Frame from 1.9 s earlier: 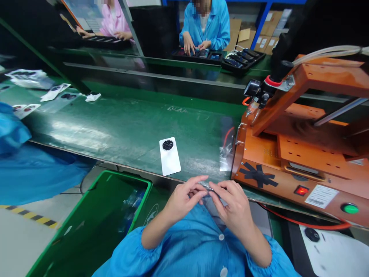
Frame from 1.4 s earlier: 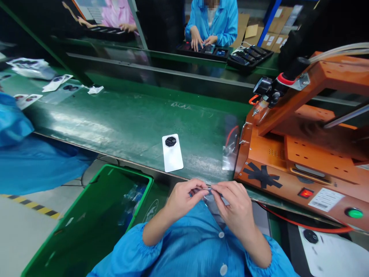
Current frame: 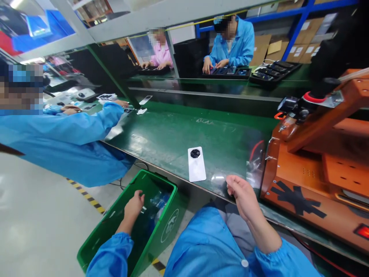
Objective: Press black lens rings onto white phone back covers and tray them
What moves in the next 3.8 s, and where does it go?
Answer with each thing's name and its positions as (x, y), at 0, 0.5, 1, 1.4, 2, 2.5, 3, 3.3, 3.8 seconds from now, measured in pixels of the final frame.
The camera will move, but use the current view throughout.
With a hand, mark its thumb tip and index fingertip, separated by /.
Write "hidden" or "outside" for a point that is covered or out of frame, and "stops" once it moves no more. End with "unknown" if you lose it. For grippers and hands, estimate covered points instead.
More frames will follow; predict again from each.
white phone back cover with black lens ring: (197, 164) (196, 165) (217, 181) (217, 181) (218, 182) (218, 182) (216, 181) (217, 183) outside
small clear protective film: (219, 182) (220, 177) (213, 168) (212, 169) (213, 169) (213, 169) (213, 169) (215, 171) (340, 230)
left hand: (147, 189)/(142, 196) (200, 191)/(198, 171) (215, 200)/(217, 190) (218, 202)/(218, 192) (219, 204)/(217, 193) (220, 203)/(217, 192) (216, 200)/(216, 190) (212, 199)/(215, 193) (285, 198)/(283, 178)
right hand: (227, 178)/(226, 183) (222, 170)/(223, 175) (221, 162)/(224, 168) (216, 164)/(217, 169) (218, 163)/(218, 167) (217, 164)/(218, 167) (219, 188)/(220, 175) (223, 205)/(218, 190) outside

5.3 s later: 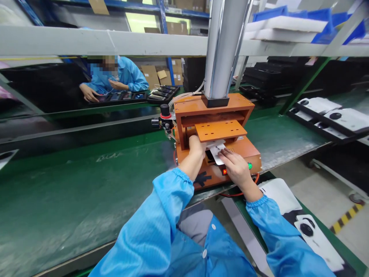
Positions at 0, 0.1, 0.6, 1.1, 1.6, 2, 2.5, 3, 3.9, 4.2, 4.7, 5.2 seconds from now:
white phone back cover with black lens ring: (212, 145) (210, 148) (189, 224) (196, 217) (203, 210) (208, 204) (263, 212) (268, 202) (256, 200) (250, 199) stops
clear plastic film sheet: hidden hidden hidden hidden hidden hidden hidden hidden (174, 176) (173, 177) (157, 190) (158, 192)
left hand: (211, 133)/(209, 135) (209, 139)/(206, 142) (188, 219)/(191, 221) (196, 207)/(200, 209) (194, 205)/(195, 211) (200, 212)/(201, 211) (197, 226)/(201, 213) unknown
right hand: (227, 162)/(218, 155) (226, 161)/(216, 153) (219, 154)/(210, 148) (230, 179)/(235, 165) (252, 181)/(252, 168) (241, 203)/(244, 190) (261, 214)/(260, 209) (267, 206)/(272, 199) unknown

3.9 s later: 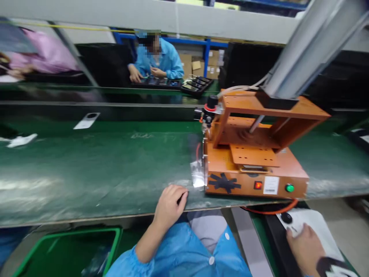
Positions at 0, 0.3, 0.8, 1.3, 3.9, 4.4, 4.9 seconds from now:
white phone back cover with black lens ring: (87, 121) (87, 121) (87, 121) (87, 121) (129, 112) (120, 104) (111, 210)
clear plastic film sheet: (198, 173) (197, 173) (178, 181) (178, 183) (185, 166) stops
left hand: (184, 194)/(187, 193) (193, 183)/(197, 174) (174, 201)/(177, 189) (176, 190)/(175, 182) (139, 127)/(134, 124) (137, 117)/(133, 114) (164, 207)/(163, 190)

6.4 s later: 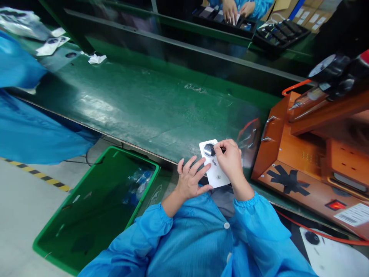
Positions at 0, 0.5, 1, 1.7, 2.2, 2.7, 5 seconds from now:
white phone back cover with black lens ring: (349, 183) (349, 183) (349, 183) (349, 183) outside (363, 172) hidden
white phone back cover with black lens ring: (214, 164) (214, 164) (213, 164) (217, 180) (319, 230) outside (335, 185)
left hand: (213, 188)/(209, 165) (213, 187)/(210, 165) (213, 187)/(210, 165) (200, 177)/(199, 158) outside outside unknown
right hand: (217, 147)/(215, 150) (218, 147)/(216, 150) (218, 147)/(216, 150) (227, 201)/(218, 190) outside/(339, 264) outside (308, 249)/(313, 235)

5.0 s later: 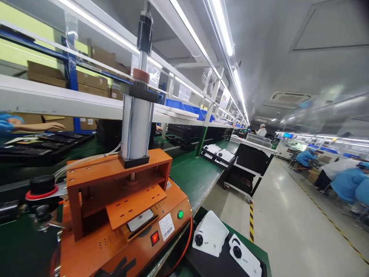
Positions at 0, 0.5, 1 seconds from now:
white phone back cover with black lens ring: hidden (206, 272) (205, 243)
right hand: outside/(161, 272) (213, 275)/(211, 274) (209, 242)/(209, 238)

